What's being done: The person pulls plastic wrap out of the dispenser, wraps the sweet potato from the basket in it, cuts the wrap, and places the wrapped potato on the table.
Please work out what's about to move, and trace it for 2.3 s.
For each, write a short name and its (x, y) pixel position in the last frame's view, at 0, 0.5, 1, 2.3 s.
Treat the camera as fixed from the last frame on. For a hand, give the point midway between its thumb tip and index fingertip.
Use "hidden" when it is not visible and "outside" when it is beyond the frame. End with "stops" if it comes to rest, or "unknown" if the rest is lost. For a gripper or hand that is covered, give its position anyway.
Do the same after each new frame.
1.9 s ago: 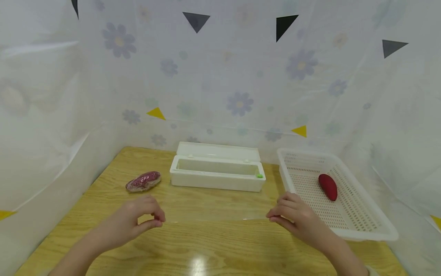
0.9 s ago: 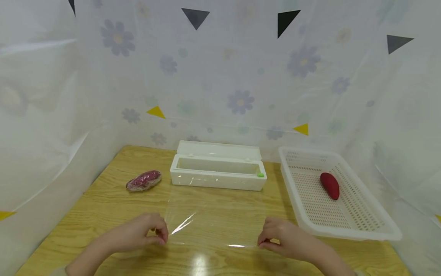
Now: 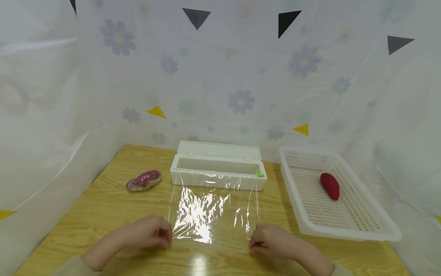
right hand: (253, 251) (255, 247) (267, 235) (307, 159)

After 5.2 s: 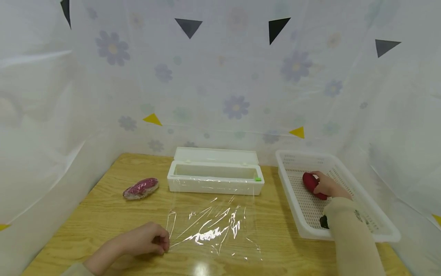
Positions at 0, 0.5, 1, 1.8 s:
red sweet potato: (314, 186) (315, 188) (316, 180) (318, 165)
right hand: (315, 184) (309, 185) (309, 176) (313, 164)

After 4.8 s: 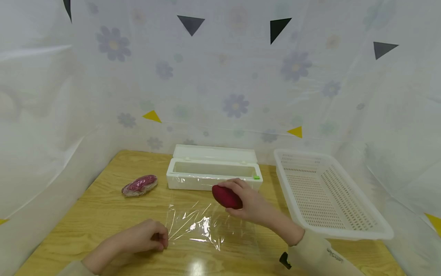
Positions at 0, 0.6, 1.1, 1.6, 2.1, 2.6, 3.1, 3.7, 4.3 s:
red sweet potato: (227, 197) (211, 213) (208, 223) stops
right hand: (224, 198) (207, 214) (203, 225) (204, 228) (213, 223) (232, 228) (248, 246) (254, 258) (254, 248)

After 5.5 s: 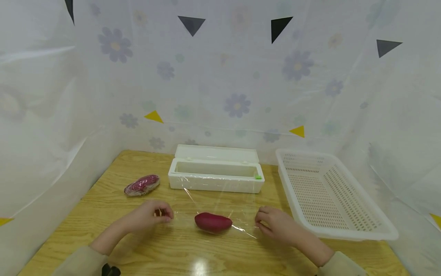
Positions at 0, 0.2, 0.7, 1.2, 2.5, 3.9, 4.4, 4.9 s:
red sweet potato: (213, 222) (213, 222) (213, 222) (213, 222) (212, 220) (211, 217) (211, 213) (211, 209)
clear plastic wrap sheet: (214, 209) (214, 209) (214, 209) (213, 209) (212, 208) (213, 205) (213, 202) (213, 199)
left hand: (173, 220) (174, 217) (176, 217) (176, 220) (178, 210) (208, 218) (208, 216) (208, 210)
right hand: (258, 226) (258, 224) (256, 226) (253, 225) (214, 216) (218, 219) (218, 215) (218, 211)

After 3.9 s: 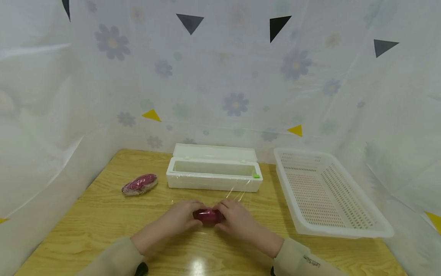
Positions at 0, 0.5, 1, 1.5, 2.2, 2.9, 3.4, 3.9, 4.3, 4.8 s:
red sweet potato: (209, 216) (210, 212) (210, 208) (211, 206) (212, 202) (212, 200) (212, 197) stops
clear plastic wrap sheet: (211, 204) (211, 201) (211, 198) (212, 196) (213, 194) (213, 193) stops
left hand: (206, 217) (206, 215) (206, 209) (206, 204) (207, 199) (206, 197) stops
right hand: (216, 218) (216, 213) (217, 210) (219, 207) (223, 203) (223, 202) (221, 200) (222, 198) (223, 198) (226, 194)

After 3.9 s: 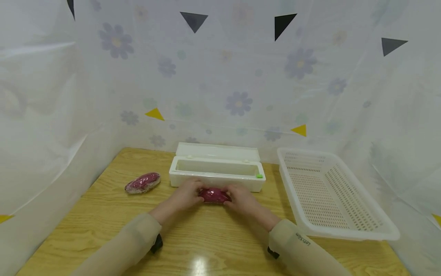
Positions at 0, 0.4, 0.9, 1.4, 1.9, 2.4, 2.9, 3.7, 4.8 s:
red sweet potato: (214, 195) (214, 195) (214, 195) (214, 195) (215, 195) (214, 195) (214, 195) (223, 199) (223, 199)
clear plastic wrap sheet: (215, 190) (215, 190) (215, 190) (218, 191) (219, 191) (218, 191) (218, 191) (232, 196) (232, 196)
left hand: (208, 195) (208, 195) (208, 194) (208, 194) (208, 194) (208, 194) (208, 194) (219, 181) (253, 170)
right hand: (225, 198) (225, 198) (228, 194) (247, 178) (257, 172) stops

